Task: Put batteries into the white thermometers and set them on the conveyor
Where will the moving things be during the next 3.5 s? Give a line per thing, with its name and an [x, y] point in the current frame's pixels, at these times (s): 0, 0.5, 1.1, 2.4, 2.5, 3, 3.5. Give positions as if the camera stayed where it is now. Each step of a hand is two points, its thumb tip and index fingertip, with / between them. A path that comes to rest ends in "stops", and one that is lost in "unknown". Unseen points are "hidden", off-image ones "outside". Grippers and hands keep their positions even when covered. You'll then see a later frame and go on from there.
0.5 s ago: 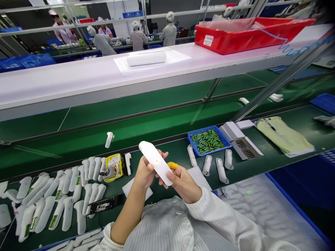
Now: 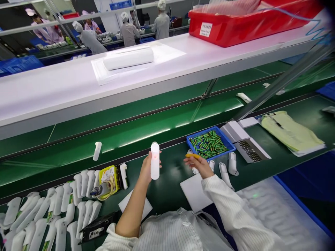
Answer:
white thermometer: [155, 160] [137, 141] [124, 144] stops
white thermometer: [194, 166] [194, 166] [189, 158] [140, 205] [140, 207] [145, 207] [144, 192]
left hand: [151, 151]/[160, 153] [143, 141]/[140, 135] [192, 167]/[193, 163] [129, 196]/[142, 174] [128, 192]/[140, 176] [135, 197]/[142, 185] [135, 197]/[136, 177]
right hand: [189, 154]/[186, 157] [197, 152]/[198, 150] [200, 145]/[199, 146] [151, 232]/[155, 209] [159, 226]/[159, 204] [148, 214]/[154, 205] [156, 206]/[155, 195]

